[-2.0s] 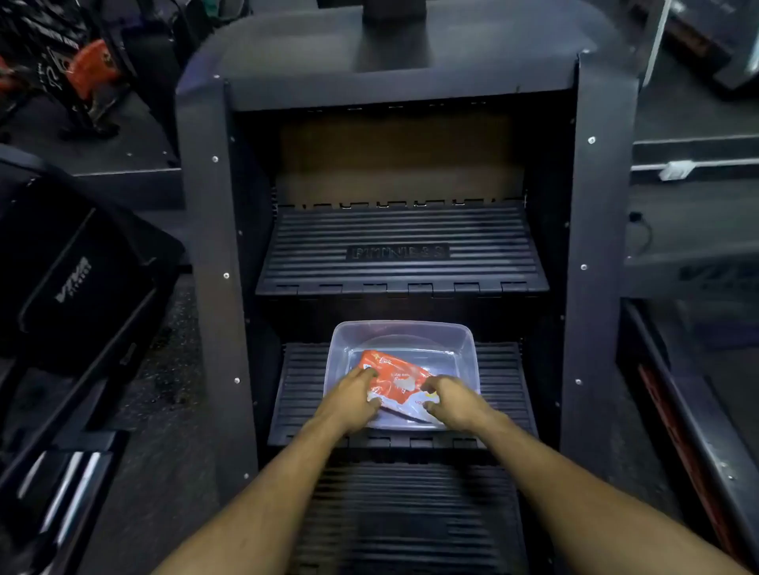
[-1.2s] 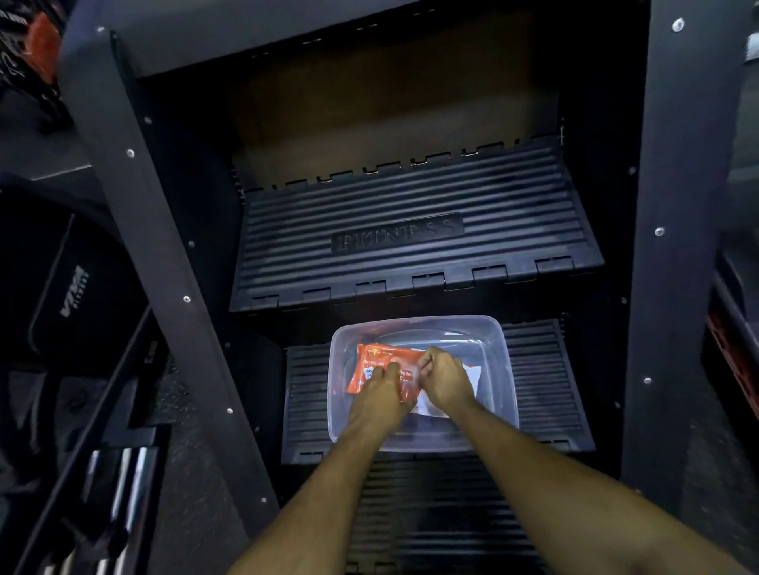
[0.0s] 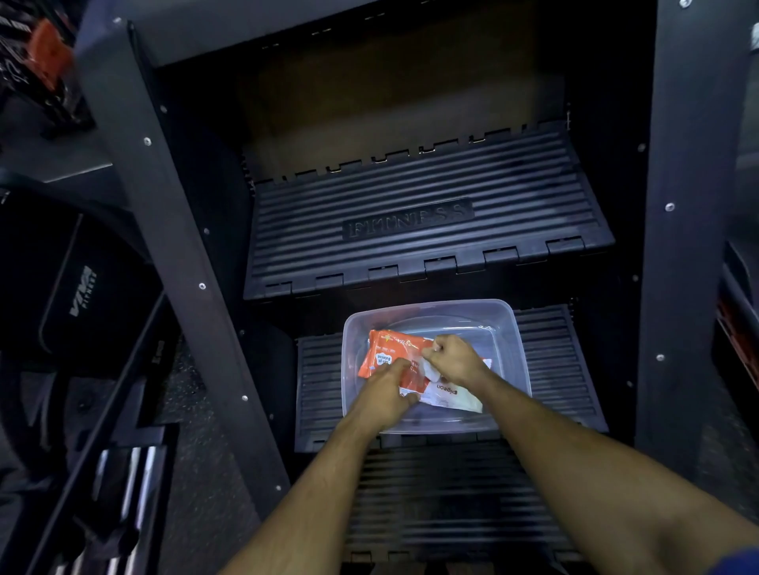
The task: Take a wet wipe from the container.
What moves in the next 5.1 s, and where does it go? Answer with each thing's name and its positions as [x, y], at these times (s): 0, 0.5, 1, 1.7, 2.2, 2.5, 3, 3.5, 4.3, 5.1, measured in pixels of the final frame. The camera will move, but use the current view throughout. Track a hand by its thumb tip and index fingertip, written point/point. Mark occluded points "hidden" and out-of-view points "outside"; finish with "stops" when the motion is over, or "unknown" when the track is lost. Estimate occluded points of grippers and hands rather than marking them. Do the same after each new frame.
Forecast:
white wet wipe: hidden hidden hidden [436, 363] [438, 369] [440, 368] [440, 373] [452, 380] [447, 371] [453, 380]
left hand: [418, 393]/[412, 365] [421, 392]/[412, 364] [422, 380]/[417, 364] [430, 398]/[442, 375] [422, 385]/[429, 369] [425, 391]/[432, 369] [415, 389]/[413, 376] [427, 394]/[417, 375] [412, 383]/[417, 370] [421, 383]/[417, 357]
right hand: [423, 351]/[438, 358] [431, 362]/[433, 370] [430, 370]/[438, 367] [444, 359]/[442, 359] [441, 360]/[449, 365] [446, 362]/[450, 365] [460, 368]/[463, 373] [472, 378]/[476, 388] [466, 371]/[474, 380] [482, 394]/[491, 396]

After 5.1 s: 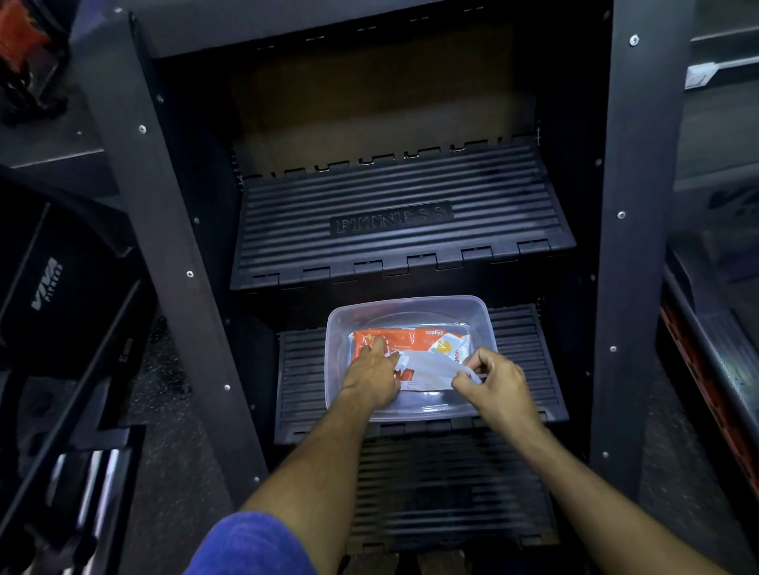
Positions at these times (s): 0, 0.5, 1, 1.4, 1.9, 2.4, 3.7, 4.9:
orange and white wet wipe packet: [410, 358] [419, 352] [421, 356] [422, 355] [423, 357] [427, 368] [423, 383] [422, 379]
white wet wipe: [432, 368] [438, 361] [443, 361] [450, 356] [451, 352] [448, 335] [439, 367] [471, 337]
left hand: [400, 374]/[397, 350] [410, 379]/[421, 351] [407, 375]/[408, 355] [417, 360]/[409, 357] [417, 368]/[410, 364] [436, 352]/[442, 328] [441, 404]/[436, 363] [403, 369]/[423, 351]
right hand: [457, 381]/[465, 382] [464, 359]/[449, 350] [470, 365]/[460, 362] [481, 349]/[470, 339] [490, 345]/[476, 339] [482, 323]/[452, 319] [456, 357]/[447, 367] [492, 315]/[486, 342]

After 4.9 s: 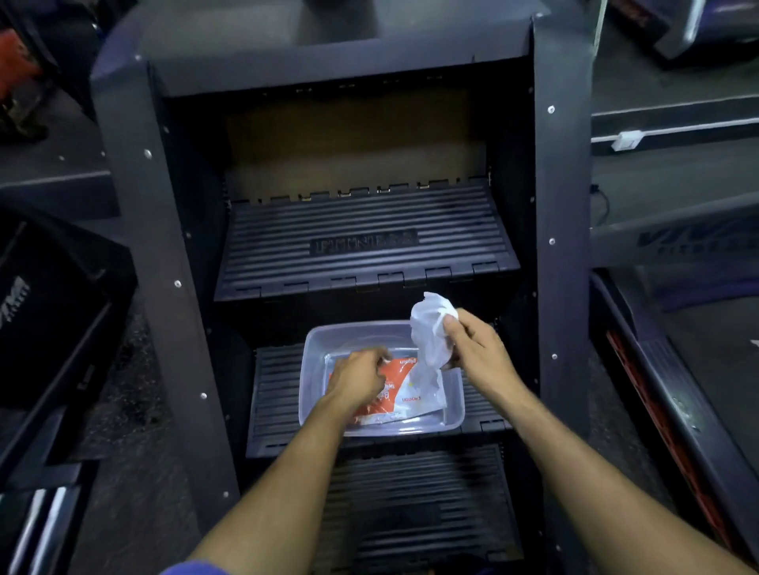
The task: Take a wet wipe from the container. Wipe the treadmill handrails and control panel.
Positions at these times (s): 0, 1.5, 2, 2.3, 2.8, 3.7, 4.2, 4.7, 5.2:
orange and white wet wipe packet: [391, 389] [387, 365] [387, 365] [387, 365] [387, 365] [387, 365] [387, 365] hidden hidden
white wet wipe: [431, 337] outside outside hidden hidden hidden outside outside outside
left hand: [373, 375]/[391, 359] outside outside unknown
right hand: [447, 317]/[443, 341] outside outside unknown

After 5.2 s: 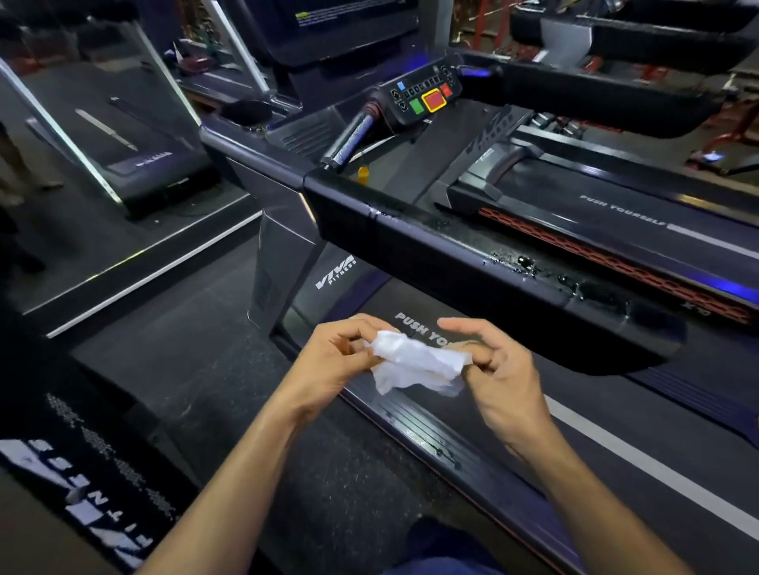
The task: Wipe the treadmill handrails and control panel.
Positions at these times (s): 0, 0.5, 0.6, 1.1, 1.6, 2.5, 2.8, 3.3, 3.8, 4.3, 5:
white wet wipe: [417, 363] [345, 251] [337, 233] [329, 200] [344, 152] [325, 158] [383, 183] [367, 176] [413, 195] [456, 217] [543, 257]
left hand: [384, 358]/[387, 353] [305, 247]/[322, 234] [307, 234]/[320, 216] [280, 164]/[296, 151] [290, 166]/[317, 148] [285, 168]/[305, 147] [285, 168]/[305, 148] [315, 188]/[346, 171] [321, 193]/[350, 174] [322, 191]/[354, 176] [415, 233]/[460, 222]
right hand: [457, 368]/[440, 328] [382, 244]/[363, 222] [356, 217]/[362, 200] [335, 204]/[331, 195] [323, 188]/[339, 160] [298, 194]/[324, 166] [357, 215]/[378, 189] [348, 210]/[363, 181] [373, 206]/[415, 201] [436, 245]/[458, 214] [492, 270]/[545, 253]

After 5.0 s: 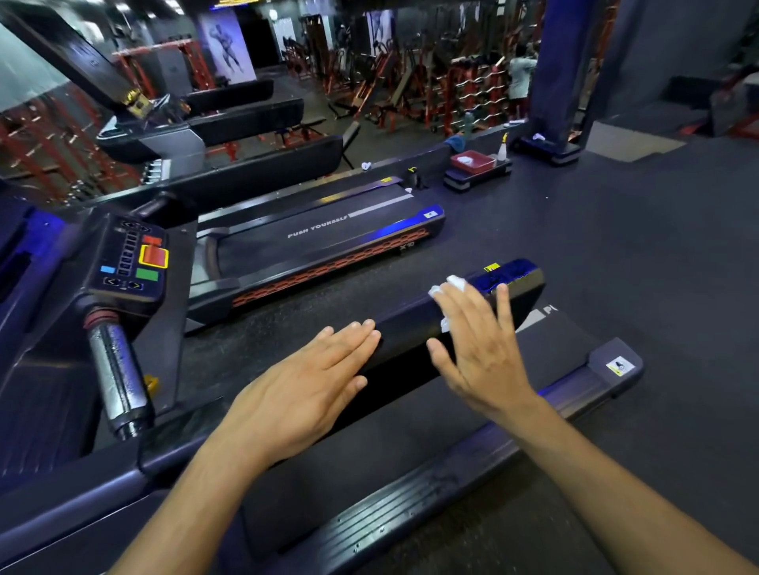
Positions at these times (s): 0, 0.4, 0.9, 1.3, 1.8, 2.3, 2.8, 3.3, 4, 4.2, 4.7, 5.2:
white wet wipe: [449, 293] [410, 310] [444, 290] [523, 257] [520, 255] [536, 307] [516, 370] [535, 341] [510, 340] [507, 337] [513, 340] [545, 316]
left hand: [360, 373]/[373, 327] [360, 373]/[375, 329] [426, 347]/[442, 307] [437, 343]/[453, 309] [436, 345]/[454, 309] [435, 348]/[455, 309] [404, 359]/[431, 319] [375, 381]/[404, 333] [377, 377]/[409, 329] [381, 370]/[408, 328] [380, 377]/[409, 330] [360, 378]/[392, 336]
right hand: [432, 334]/[443, 290] [404, 354]/[406, 307] [451, 323]/[443, 290] [492, 294]/[501, 264] [521, 272]/[509, 260] [548, 287]/[533, 311] [533, 367]/[510, 357] [539, 347]/[544, 327] [511, 332]/[508, 328] [505, 334]/[507, 328] [510, 334]/[508, 328] [545, 322]/[549, 308]

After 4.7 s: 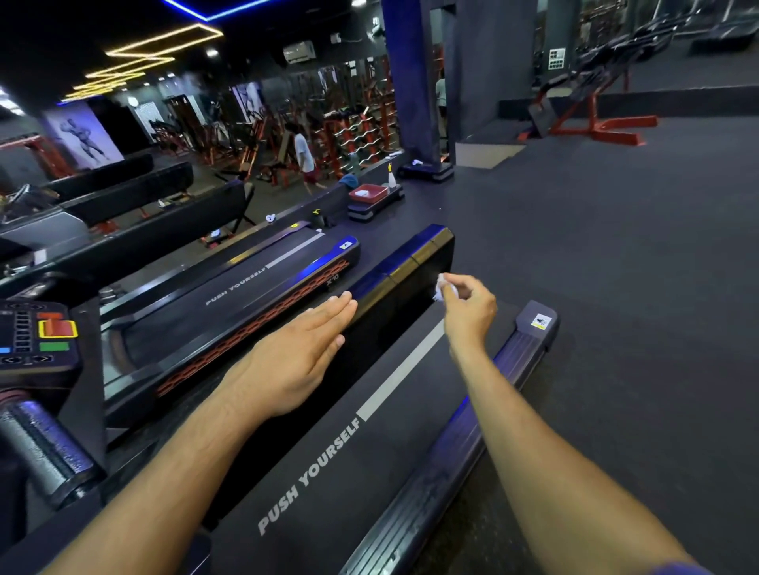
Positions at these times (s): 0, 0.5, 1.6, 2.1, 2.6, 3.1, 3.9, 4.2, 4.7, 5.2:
white wet wipe: [445, 288] [461, 260] [379, 317] [393, 314] [394, 334] [305, 417] [370, 370] [313, 419] [319, 361] [341, 350]
left hand: [342, 336]/[355, 294] [324, 348]/[342, 303] [320, 339]/[342, 303] [320, 340]/[340, 303] [212, 446]/[240, 386] [213, 434]/[242, 380] stops
right hand: [440, 284]/[437, 279] [463, 265]/[462, 253] [379, 317]/[376, 312] [392, 313]/[388, 313] [402, 343]/[394, 335] [311, 422]/[307, 423] [367, 369]/[368, 373] [320, 421]/[318, 414] [327, 375]/[319, 371] [336, 361]/[333, 359]

